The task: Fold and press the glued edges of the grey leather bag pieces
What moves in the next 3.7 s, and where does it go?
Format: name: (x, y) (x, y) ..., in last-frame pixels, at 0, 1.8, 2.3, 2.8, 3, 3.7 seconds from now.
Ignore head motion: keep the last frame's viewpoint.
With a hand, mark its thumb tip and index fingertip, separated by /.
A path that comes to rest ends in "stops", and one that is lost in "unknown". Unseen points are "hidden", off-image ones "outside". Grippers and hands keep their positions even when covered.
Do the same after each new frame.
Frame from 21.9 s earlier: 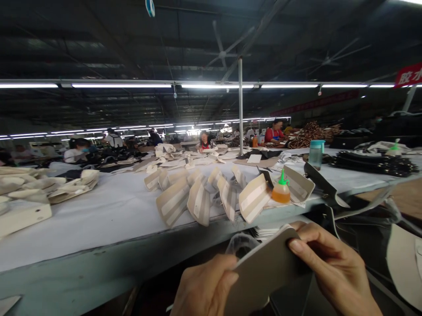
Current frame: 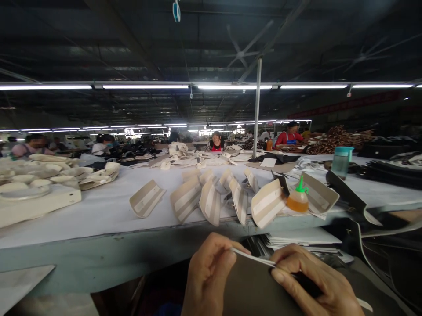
grey leather bag piece: (256, 290) hidden (260, 309) (239, 279) (234, 265) (237, 280)

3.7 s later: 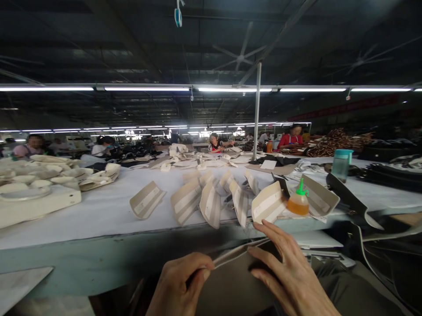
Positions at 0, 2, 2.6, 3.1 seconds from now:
grey leather bag piece: (237, 284) (283, 285) (283, 285) (295, 294)
left hand: (206, 266)/(212, 275) (236, 267)/(241, 265) (245, 269)/(251, 271) (272, 268)/(274, 283)
right hand: (255, 263)/(248, 253) (299, 261)/(296, 247) (292, 260)/(290, 257) (293, 276)/(297, 280)

